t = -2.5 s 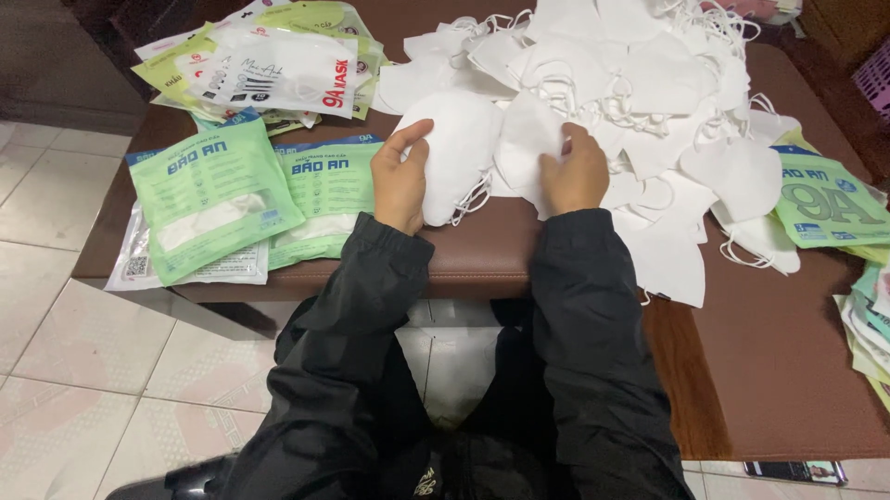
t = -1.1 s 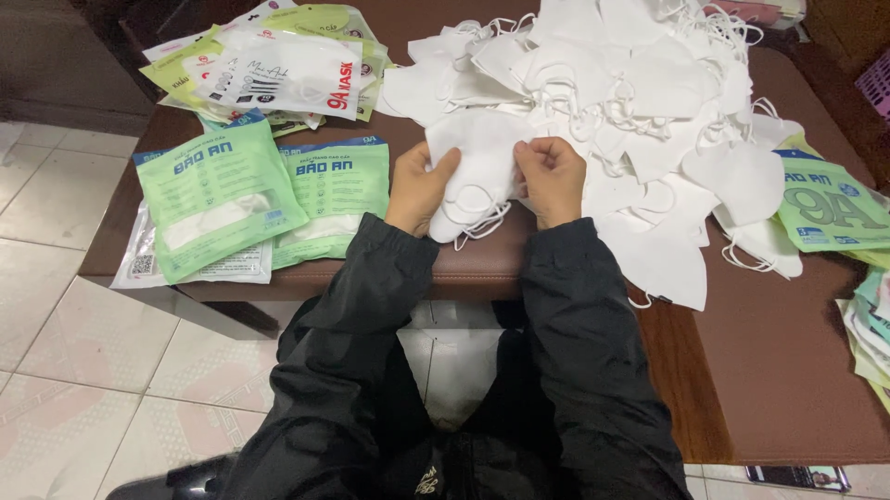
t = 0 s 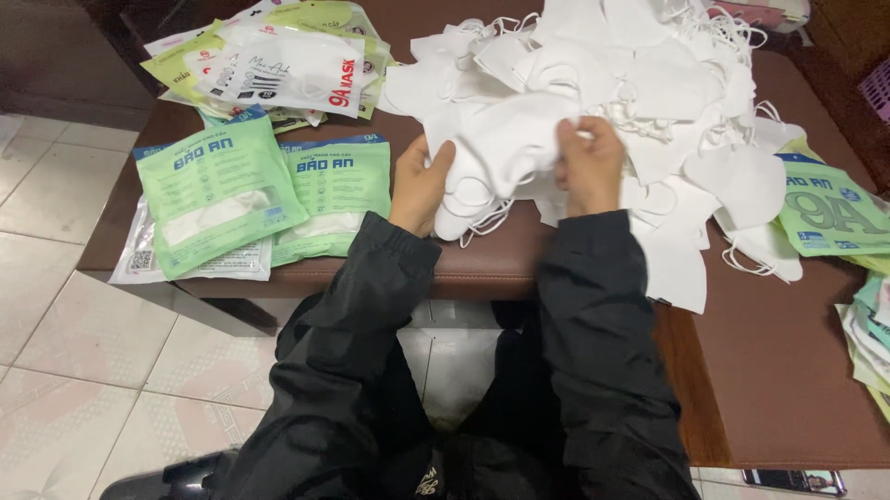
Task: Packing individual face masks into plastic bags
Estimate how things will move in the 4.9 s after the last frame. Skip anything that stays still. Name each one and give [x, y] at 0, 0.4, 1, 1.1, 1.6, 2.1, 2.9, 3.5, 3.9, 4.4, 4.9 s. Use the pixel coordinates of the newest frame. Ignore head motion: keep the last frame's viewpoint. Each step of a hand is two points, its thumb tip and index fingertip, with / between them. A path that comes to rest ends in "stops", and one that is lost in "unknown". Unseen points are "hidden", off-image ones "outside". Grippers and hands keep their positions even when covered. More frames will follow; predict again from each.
stack of white face masks: [466, 187] [471, 171] [456, 160] [456, 159] [465, 180] [466, 161] [462, 159] [471, 182] [469, 168] [466, 166] [485, 191]
white face mask: [515, 139] [483, 152] hidden hidden hidden hidden hidden hidden hidden hidden hidden
white face mask: hidden hidden [541, 159] [548, 154] [480, 145] [470, 139] hidden hidden hidden hidden hidden
white face mask: hidden hidden hidden hidden hidden hidden [555, 147] [481, 161] hidden hidden hidden
white face mask: hidden hidden hidden hidden hidden hidden hidden hidden [533, 148] [555, 133] [494, 153]
left hand: [449, 139]/[452, 132] [450, 135]/[452, 140] [433, 124]/[436, 128] [434, 125]/[437, 127] [440, 140]/[452, 133] [441, 130]/[447, 130] [440, 134]/[443, 128] [463, 154]/[457, 140] [442, 148]/[442, 120] [441, 150]/[439, 123] [479, 144]/[483, 141]
right hand: [565, 122]/[568, 126] [534, 130]/[531, 126] [557, 141]/[561, 130] [572, 139]/[580, 131] [525, 127]/[519, 138] [536, 143]/[522, 118] [575, 122]/[587, 129] [524, 136]/[525, 140] [525, 176]/[557, 146] [582, 139]/[588, 145] [505, 156]/[515, 171]

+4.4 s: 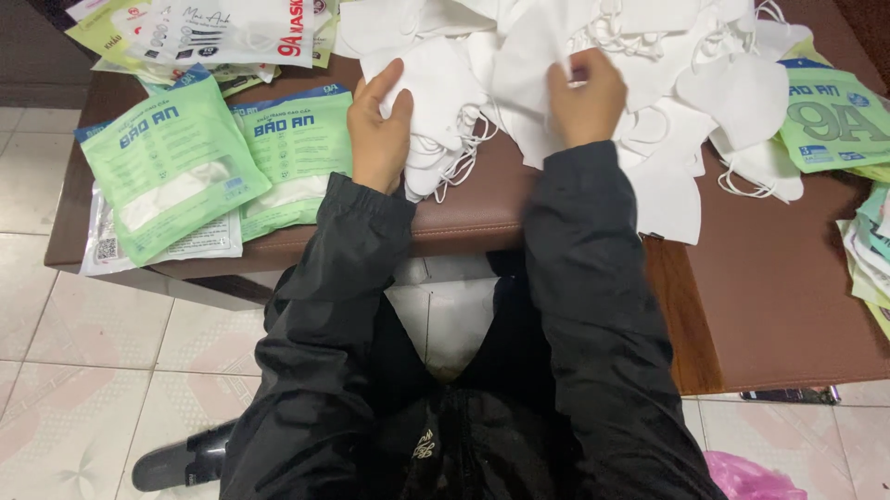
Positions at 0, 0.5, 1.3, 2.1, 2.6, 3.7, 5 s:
stack of white face masks: [434, 111] [455, 137] [494, 107] [484, 93] [486, 94] [439, 44] [433, 45]
white face mask: [528, 62] [460, 93] hidden hidden hidden hidden hidden
white face mask: hidden hidden [635, 7] [490, 78] [490, 83] hidden hidden
left hand: [404, 96]/[398, 64] [442, 85]/[447, 81] [483, 59]/[486, 62] [441, 48]/[459, 47] [441, 28]/[470, 39] [405, 43]/outside [392, 44]/[402, 15]
right hand: [559, 66]/[565, 73] [472, 95]/[486, 111] [640, 37]/[678, 13] [519, 65]/[515, 65] [516, 54]/[526, 43] outside [556, 38]/[554, 32]

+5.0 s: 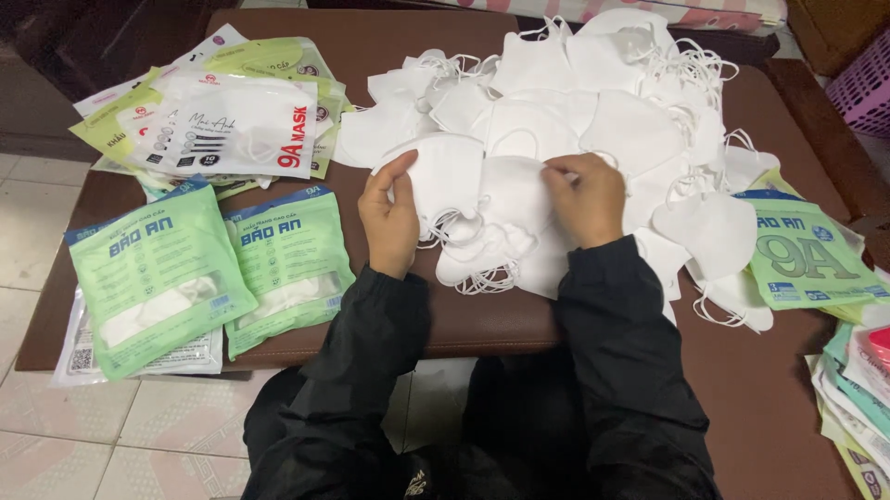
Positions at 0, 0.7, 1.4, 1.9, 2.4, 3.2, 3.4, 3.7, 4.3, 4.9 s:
stack of white face masks: [438, 181] [471, 215] [479, 200] [435, 173] [436, 169] [430, 170] [436, 170] [459, 212] [471, 210] [463, 200]
white face mask: [520, 194] [482, 190] [485, 186] hidden hidden hidden hidden hidden hidden hidden
white face mask: hidden hidden hidden [512, 208] [512, 205] [527, 166] [537, 167] [486, 208] [473, 202] hidden
left hand: [400, 178]/[412, 154] [435, 166]/[457, 175] [422, 169]/[432, 148] [397, 174]/[390, 148] [398, 173]/[395, 150] [395, 174]/[395, 151] [401, 169]/[400, 152] [434, 170]/[441, 167] [448, 183]/[450, 178] [433, 183]/[444, 164]
right hand: [551, 171]/[549, 166] [529, 172]/[531, 164] [534, 166]/[533, 163] [512, 209]/[532, 178] [536, 184]/[536, 180] [571, 167]/[573, 158] [584, 164]/[591, 156] [531, 190]/[536, 183] [537, 166]/[542, 159] [555, 161]/[573, 140]

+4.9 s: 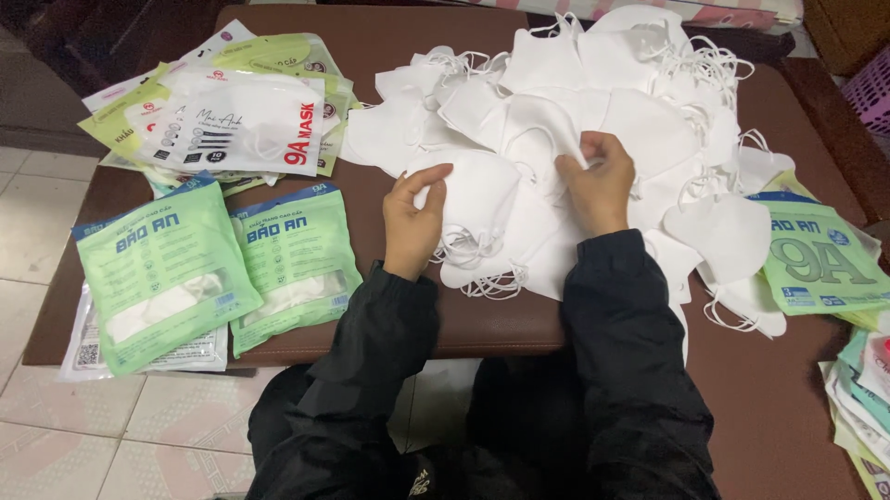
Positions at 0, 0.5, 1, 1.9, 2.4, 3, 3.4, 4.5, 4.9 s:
stack of white face masks: [470, 199] [461, 203] [467, 191] [442, 170] [442, 171] [481, 213] [480, 211] [456, 177] [448, 172]
white face mask: [542, 136] [533, 150] [470, 180] hidden hidden hidden hidden hidden hidden
white face mask: hidden hidden hidden [521, 210] [549, 176] [491, 212] [513, 190] hidden hidden
white face mask: hidden hidden hidden hidden hidden hidden hidden [511, 243] [524, 218]
left hand: [440, 181]/[451, 162] [428, 163]/[443, 162] [428, 175]/[425, 152] [412, 175]/[418, 153] [414, 169]/[417, 151] [447, 166]/[463, 175] [434, 162]/[454, 172] [420, 156]/[417, 158] [416, 156]/[411, 156]
right hand: [563, 160]/[582, 139] [571, 153]/[576, 156] [527, 176]/[535, 173] [526, 218]/[536, 196] [597, 144]/[604, 140] [527, 192]/[523, 183] [589, 150]/[582, 147] [526, 218]/[541, 191] [555, 192]/[562, 182]

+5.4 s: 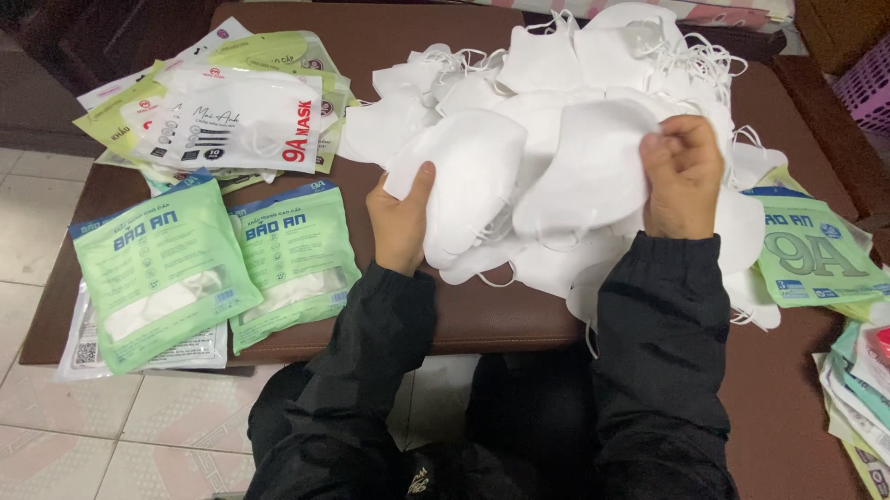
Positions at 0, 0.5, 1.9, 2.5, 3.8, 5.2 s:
stack of white face masks: [462, 183] [487, 215] [504, 202] [481, 201] [460, 186] [401, 168]
white face mask: [587, 167] [505, 208] hidden hidden hidden hidden
left hand: [428, 159]/[424, 163] [468, 184]/[457, 181] [468, 174]/[465, 159] [474, 186]/[412, 110] [444, 173]/[458, 160] [385, 160]/[393, 142]
right hand: [651, 133]/[664, 129] [568, 156]/[572, 153] [554, 166]/[566, 166] [506, 160]/[528, 135] [626, 153]/[629, 151] [581, 158]/[583, 153]

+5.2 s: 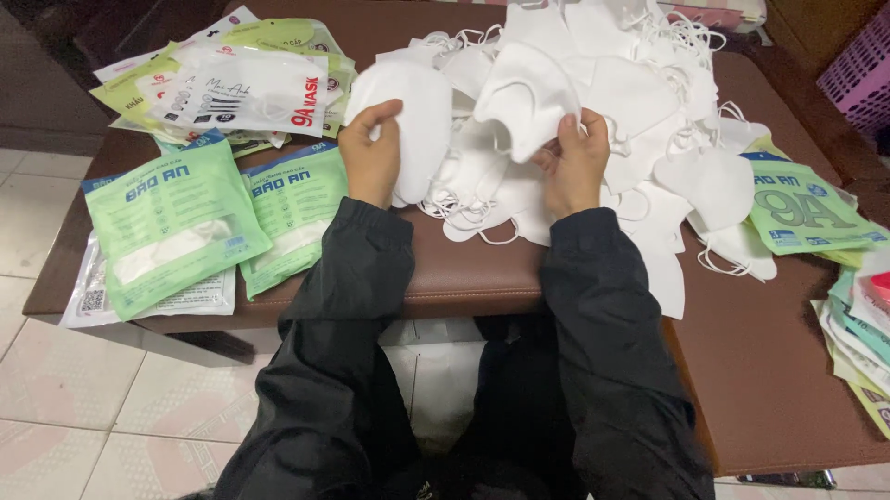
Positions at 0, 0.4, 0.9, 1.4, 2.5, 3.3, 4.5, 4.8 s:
stack of white face masks: [406, 128] [438, 162] [419, 141] [441, 167] [438, 148] [438, 150] [406, 113] [449, 155]
white face mask: [526, 100] [448, 151] hidden hidden hidden hidden hidden hidden
white face mask: hidden hidden [491, 157] [466, 146] hidden hidden hidden hidden
white face mask: hidden hidden hidden hidden [490, 166] [444, 136] hidden hidden
white face mask: hidden hidden hidden hidden hidden hidden [527, 96] [474, 113]
left hand: [391, 120]/[399, 102] [426, 134]/[423, 123] [396, 130]/[410, 111] [433, 112]/[430, 120] [410, 136]/[420, 113] [412, 124]/[410, 114] [393, 103]/[392, 80] [421, 80]/[425, 118]
right hand: [572, 120]/[574, 116] [506, 132]/[504, 129] [507, 144]/[513, 136] [498, 140]/[507, 133] [500, 155]/[508, 147] [498, 138]/[509, 130] [565, 112]/[571, 110] [515, 122]/[518, 125]

